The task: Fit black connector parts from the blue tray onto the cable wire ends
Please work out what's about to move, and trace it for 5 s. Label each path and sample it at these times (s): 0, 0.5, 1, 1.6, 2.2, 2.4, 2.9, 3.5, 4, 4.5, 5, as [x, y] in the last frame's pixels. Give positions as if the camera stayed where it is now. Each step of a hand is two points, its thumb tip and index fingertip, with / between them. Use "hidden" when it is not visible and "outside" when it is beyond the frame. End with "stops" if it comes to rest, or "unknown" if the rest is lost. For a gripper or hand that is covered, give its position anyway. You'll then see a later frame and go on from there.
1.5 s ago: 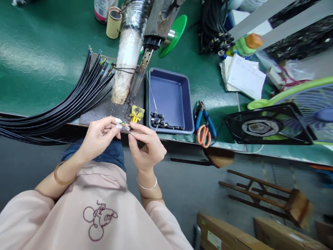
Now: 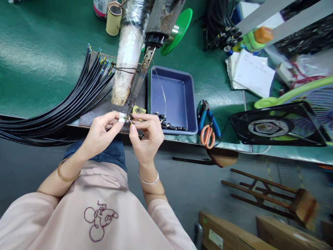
small black connector: [132, 118] [132, 117] [131, 117] [131, 119] [132, 120] [131, 118] [130, 115] [130, 119] [131, 123] stops
thin silver solder wire: [164, 96] [161, 95] [160, 95] [162, 96] [160, 96] [162, 96] [164, 96] [161, 96] [158, 97] stops
left hand: [126, 122]/[122, 128] [129, 120]/[125, 124] [128, 121]/[126, 124] [128, 122]/[125, 124] [127, 124]/[125, 130] [127, 123]/[125, 129] [126, 122]/[124, 126] [126, 122]/[119, 131] [122, 128]/[122, 133] stops
right hand: [131, 125]/[131, 131] [130, 123]/[129, 128] [129, 122]/[127, 127] [128, 124]/[127, 129] [131, 124]/[130, 127] [131, 123]/[130, 127] [129, 120]/[128, 124] [129, 125]/[128, 129] [132, 128]/[130, 132] stops

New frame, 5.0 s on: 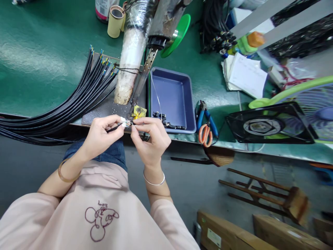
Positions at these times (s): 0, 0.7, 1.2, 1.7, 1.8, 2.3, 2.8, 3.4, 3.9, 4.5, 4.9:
black cable with colored wire ends: [112, 129] [114, 122] [114, 126] [113, 128] [112, 128] [113, 121] [114, 124] [113, 128] [114, 122] [114, 120] [113, 123]
small black connector: [132, 123] [132, 116] [132, 119] [133, 122] [132, 122] [133, 115] [134, 119] [134, 123] [133, 118] [133, 115] [132, 119]
left hand: [123, 127]/[122, 132] [123, 120]/[124, 124] [122, 123]/[123, 128] [124, 125]/[126, 128] [123, 125]/[126, 129] [123, 119]/[125, 122] [124, 123]/[127, 127] [124, 126]/[125, 131] [123, 122]/[127, 125] [122, 118]/[129, 120] [121, 122]/[127, 124]
right hand: [133, 125]/[132, 131] [133, 119]/[130, 124] [131, 123]/[130, 129] [135, 123]/[135, 127] [134, 123]/[133, 127] [131, 118]/[131, 123] [139, 123]/[138, 126] [134, 126]/[133, 130] [133, 122]/[132, 127] [131, 120]/[131, 125] [130, 125]/[131, 130]

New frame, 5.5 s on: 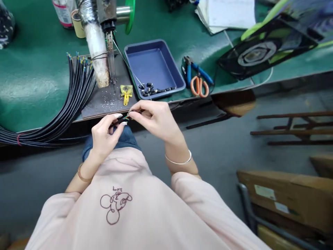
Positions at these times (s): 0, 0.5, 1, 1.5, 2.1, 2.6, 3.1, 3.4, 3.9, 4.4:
black cable with colored wire ends: [119, 122] [114, 117] [103, 111] [107, 117] [108, 118] [108, 116] [110, 119] [109, 119] stops
small black connector: [130, 115] [127, 111] [117, 105] [123, 102] [122, 106] [122, 104] [123, 106] [124, 104] [122, 106] [122, 109]
left hand: [124, 121]/[124, 118] [122, 116]/[119, 122] [113, 110]/[111, 113] [118, 112]/[119, 113] [117, 111]/[119, 113] [117, 111]/[116, 118] [118, 114]/[120, 117] [118, 113]/[120, 113] [116, 112]/[117, 120] [116, 114]/[120, 114]
right hand: [127, 113]/[130, 117] [128, 111]/[126, 115] [115, 105]/[113, 108] [125, 102]/[121, 100] [126, 110]/[117, 108] [127, 112]/[119, 110] [123, 117]/[114, 111] [130, 110]/[122, 104] [128, 111]/[121, 109] [122, 106]/[119, 109]

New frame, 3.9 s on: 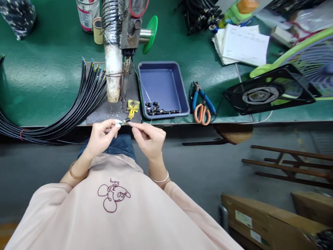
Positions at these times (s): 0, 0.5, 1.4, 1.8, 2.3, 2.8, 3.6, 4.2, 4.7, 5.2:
black cable with colored wire ends: [110, 128] [111, 128] [112, 126] [112, 124] [109, 122] [110, 119] [109, 118] stops
small black connector: [127, 120] [127, 123] [128, 120] [127, 120] [125, 117] [126, 112] [125, 110] stops
thin silver solder wire: [147, 94] [147, 94] [147, 94] [147, 94] [147, 89] [148, 88] [146, 85] [145, 86] stops
left hand: [121, 125]/[120, 132] [121, 127]/[124, 127] [123, 124]/[123, 126] [122, 124]/[123, 125] [121, 121]/[119, 124] [120, 117]/[118, 122] [119, 115]/[120, 118] stops
right hand: [133, 127]/[126, 123] [128, 121]/[124, 122] [129, 119]/[125, 120] [129, 119]/[124, 119] [142, 116]/[141, 108] [128, 117]/[125, 122] [126, 115]/[126, 119] [127, 117]/[128, 121] [127, 117]/[128, 122] [127, 114]/[126, 119]

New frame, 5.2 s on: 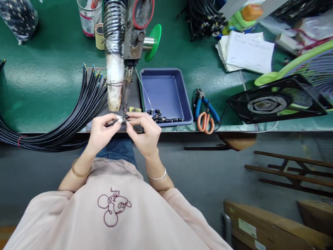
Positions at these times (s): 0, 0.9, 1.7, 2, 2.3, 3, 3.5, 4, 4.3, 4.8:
black cable with colored wire ends: [111, 124] [111, 127] [126, 134] [115, 137] [108, 133] [112, 137] stops
small black connector: [127, 118] [127, 121] [140, 131] [136, 135] [123, 131] [125, 132] [128, 128] [127, 130] [128, 128] [127, 126]
thin silver solder wire: [148, 99] [148, 99] [151, 102] [151, 102] [151, 102] [151, 102] [151, 102] [151, 102] [151, 102] [156, 107]
left hand: [122, 122]/[121, 126] [122, 126]/[122, 129] [127, 134]/[130, 133] [127, 135]/[124, 139] [117, 131]/[114, 134] [128, 137]/[122, 139] [127, 133]/[120, 137] stops
right hand: [128, 122]/[127, 127] [129, 128]/[128, 133] [139, 126]/[138, 133] [136, 132]/[131, 135] [122, 131]/[118, 131] [126, 133]/[119, 131] [133, 133]/[127, 128] [129, 134]/[122, 129] [129, 133]/[123, 127] [126, 134]/[122, 134]

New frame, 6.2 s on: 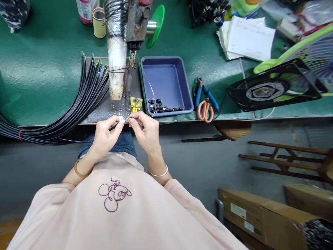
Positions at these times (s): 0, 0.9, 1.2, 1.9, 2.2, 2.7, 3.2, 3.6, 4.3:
black cable with colored wire ends: [113, 126] [113, 125] [113, 125] [113, 116] stops
small black connector: [129, 119] [128, 120] [128, 119] [129, 111] [130, 109] [129, 108] [129, 109] stops
thin silver solder wire: [153, 92] [154, 92] [154, 92] [150, 89] [149, 88] stops
left hand: [124, 121]/[124, 127] [125, 120]/[119, 129] [125, 120]/[119, 129] [124, 112]/[117, 121] [125, 110]/[117, 119] [125, 108]/[117, 118] [124, 110]/[119, 118] stops

